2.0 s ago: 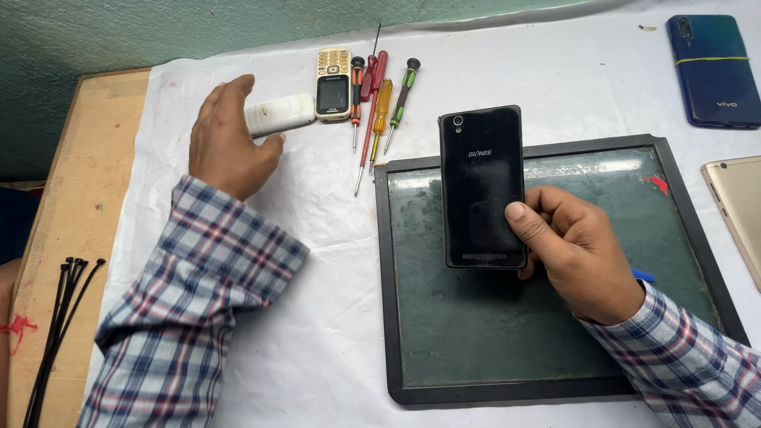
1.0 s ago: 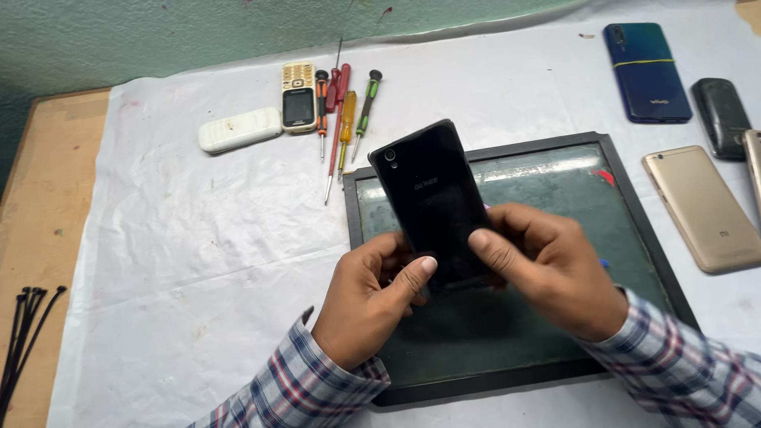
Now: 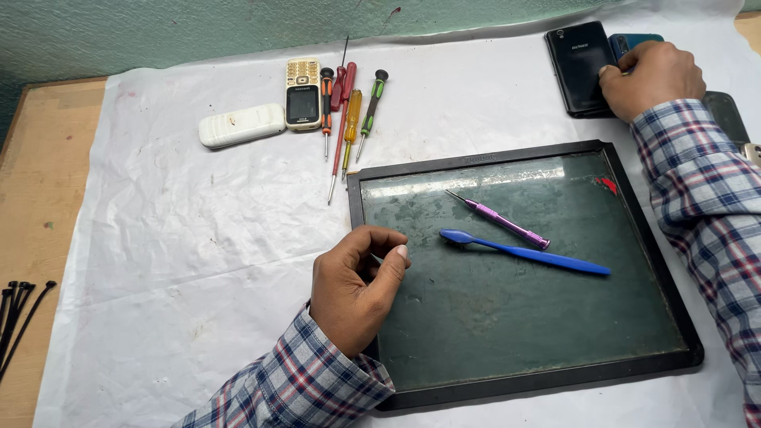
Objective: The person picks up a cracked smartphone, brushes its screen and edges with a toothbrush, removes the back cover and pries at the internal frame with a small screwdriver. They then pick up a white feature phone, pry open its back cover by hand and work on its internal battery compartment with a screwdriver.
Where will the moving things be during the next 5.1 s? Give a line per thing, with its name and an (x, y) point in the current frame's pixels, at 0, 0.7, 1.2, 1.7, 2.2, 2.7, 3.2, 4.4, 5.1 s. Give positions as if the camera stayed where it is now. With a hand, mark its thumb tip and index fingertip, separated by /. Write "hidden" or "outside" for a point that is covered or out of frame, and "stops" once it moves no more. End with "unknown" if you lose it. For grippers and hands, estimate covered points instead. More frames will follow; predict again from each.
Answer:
white and yellow feature phone: (303, 94) (303, 94) (303, 94) (303, 94) (303, 93) (298, 76) (402, 194) (421, 272) (406, 262)
off-white phone back cover: hidden hidden hidden hidden hidden hidden hidden (424, 267) (412, 255)
left hand: (402, 253)/(405, 248) (406, 256)/(407, 249) (389, 235)/(389, 223) (268, 140)/(234, 106) (315, 101)/(276, 85) (299, 73)/(283, 87) (383, 200)/(390, 200) (413, 284)/(416, 224) (387, 253)/(402, 226)
right hand: (600, 67)/(622, 66) (604, 65)/(617, 64) (526, 148)/(530, 139) (453, 305)/(446, 278) (444, 315)/(436, 295) (441, 317)/(435, 300) (450, 301)/(444, 272) (486, 282)/(460, 269) (480, 285)/(455, 266)

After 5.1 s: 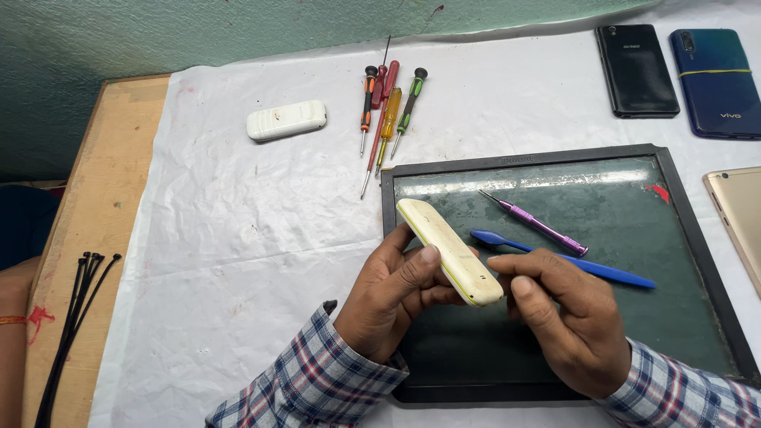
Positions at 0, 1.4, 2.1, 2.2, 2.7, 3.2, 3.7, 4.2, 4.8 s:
white and yellow feature phone: (448, 254) (377, 327) (221, 413) outside (273, 268) (254, 286) (310, 334) (311, 340) (313, 311)
off-white phone back cover: (453, 250) (395, 304) (287, 375) (260, 389) (314, 271) (301, 288) (331, 336) (332, 341) (335, 311)
blue toothbrush: (568, 260) (551, 297) (597, 241) (583, 199) stops
left hand: (430, 246)/(444, 222) (367, 314)/(375, 250) outside/(297, 295) outside/(271, 318) (303, 312)/(294, 221) (258, 335)/(330, 211) (303, 358)/(367, 271) (308, 358)/(365, 285) (312, 326)/(371, 246)
right hand: (519, 284)/(495, 264) (515, 328)/(528, 306) (498, 255)/(518, 227) (422, 326)/(428, 289) (324, 315)/(320, 225) (334, 263)/(327, 198) (356, 265)/(344, 253) (354, 264)/(346, 255) (362, 240)/(355, 232)

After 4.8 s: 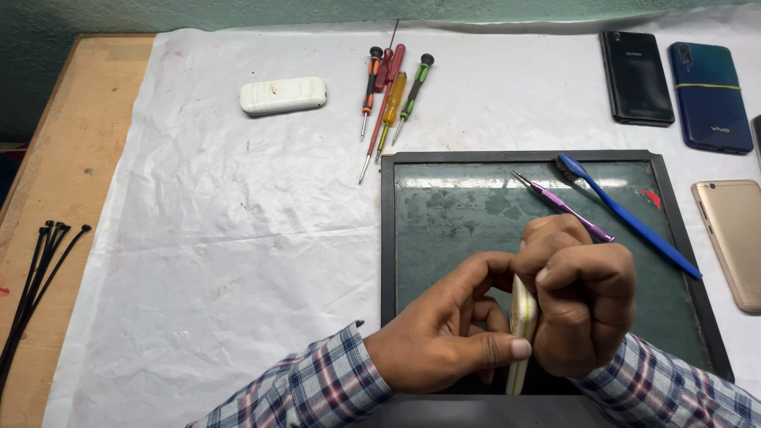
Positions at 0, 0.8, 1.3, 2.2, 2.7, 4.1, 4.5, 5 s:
white and yellow feature phone: (518, 331) (519, 342) (518, 344) (526, 334) (531, 335) (531, 335) (497, 255) (508, 268)
off-white phone back cover: (528, 331) (527, 343) (525, 344) (535, 332) (540, 332) (540, 332) (506, 251) (515, 265)
left hand: (520, 343)/(531, 273) (507, 309)/(529, 283) (510, 324)/(522, 288) (549, 342)/(536, 275) (552, 354)/(544, 280) (547, 349)/(543, 278) (482, 263)/(479, 201) (470, 258)/(488, 230)
right hand: (553, 274)/(561, 269) (534, 279)/(542, 274) (533, 278)/(540, 279) (564, 255)/(573, 245) (573, 271)/(588, 259) (554, 274)/(559, 257) (499, 298)/(500, 226) (508, 308)/(505, 231)

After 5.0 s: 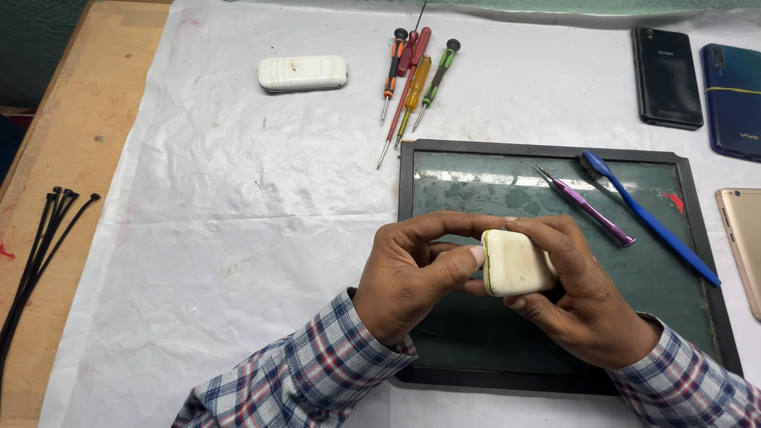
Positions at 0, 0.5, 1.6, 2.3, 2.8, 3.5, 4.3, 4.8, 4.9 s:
white and yellow feature phone: (514, 264) (509, 267) (491, 303) (460, 256) (483, 247) (485, 246) (475, 266) (463, 270) (470, 265)
off-white phone back cover: (521, 262) (517, 265) (498, 309) (461, 256) (491, 246) (493, 245) (483, 264) (470, 269) (477, 262)
left hand: (477, 252)/(497, 225) (469, 244)/(485, 234) (480, 280)/(489, 272) (450, 237)/(467, 215) (478, 254)/(467, 191) (480, 290)/(469, 192) (464, 264)/(460, 192) (443, 223)/(455, 196) (448, 226)/(455, 199)
right hand: (509, 304)/(513, 228) (506, 307)/(506, 226) (492, 323)/(486, 264) (493, 301)/(515, 214) (499, 317)/(497, 224) (501, 317)/(503, 225) (490, 344)/(487, 247) (473, 333)/(482, 238) (477, 330)/(486, 237)

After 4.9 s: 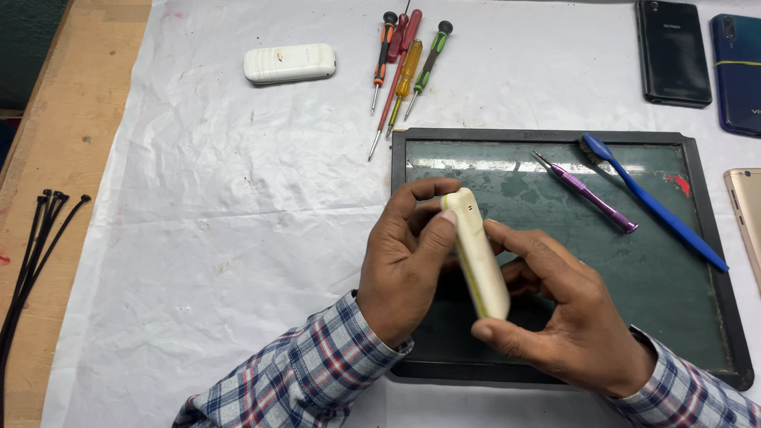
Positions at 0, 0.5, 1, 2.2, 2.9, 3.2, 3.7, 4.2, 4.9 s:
white and yellow feature phone: (472, 256) (485, 256) (483, 260) (474, 236) (499, 254) (509, 263) (513, 273) (508, 263) (476, 241)
off-white phone back cover: (479, 253) (490, 251) (489, 257) (483, 232) (513, 248) (532, 261) (536, 270) (551, 255) (535, 235)
left hand: (448, 216)/(455, 188) (447, 215)/(458, 192) (454, 221)/(461, 204) (478, 240)/(438, 160) (492, 246)/(461, 179) (528, 319)/(514, 210) (531, 324)/(513, 227) (530, 318)/(507, 219) (493, 263)/(479, 178)
right hand: (480, 323)/(488, 226) (494, 311)/(493, 226) (492, 319)/(493, 235) (512, 294)/(489, 237) (515, 321)/(527, 235) (553, 294)/(539, 239) (547, 302)/(531, 239) (582, 261)/(566, 217) (595, 218)/(589, 184)

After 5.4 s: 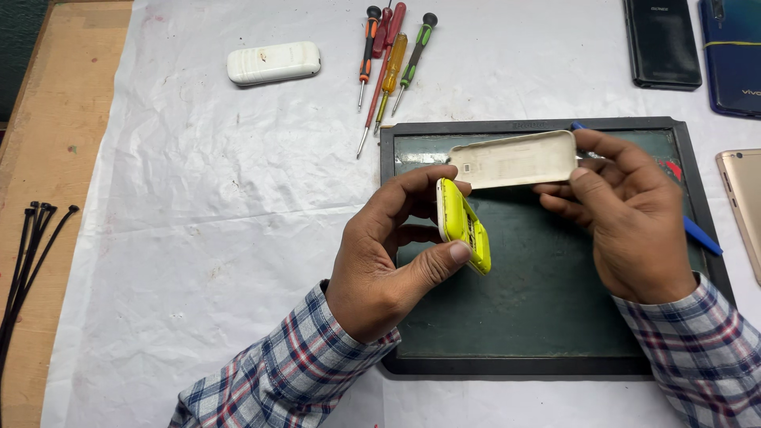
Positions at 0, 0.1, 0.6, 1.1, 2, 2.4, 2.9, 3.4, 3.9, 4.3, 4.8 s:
white and yellow feature phone: (464, 226) (470, 228) (482, 235) (483, 246) (464, 272) (465, 273) (469, 273) (465, 280) stops
off-white phone back cover: (514, 159) (506, 159) (481, 163) stops
purple screwdriver: (580, 177) (580, 177) (580, 177) (580, 177) (580, 177) (580, 177) (580, 177) (580, 177) (580, 177) (589, 178) (626, 227)
left hand: (467, 248)/(452, 172) (470, 254)/(456, 177) (461, 262)/(458, 189) (448, 276)/(447, 206) (430, 299)/(445, 236) (431, 298)/(442, 238) (436, 298)/(446, 236) (447, 285)/(453, 253) (456, 282)/(461, 259) (460, 313)/(461, 246) (462, 311)/(465, 239)
right hand: (583, 171)/(577, 137) (574, 174)/(568, 138) (555, 200)/(546, 174) (556, 223)/(536, 205) (551, 256)/(525, 248) (549, 258)/(525, 245) (537, 268)/(523, 250) (532, 271)/(515, 258) (549, 231)/(534, 216) (601, 198)/(617, 190) (631, 242)/(644, 217)

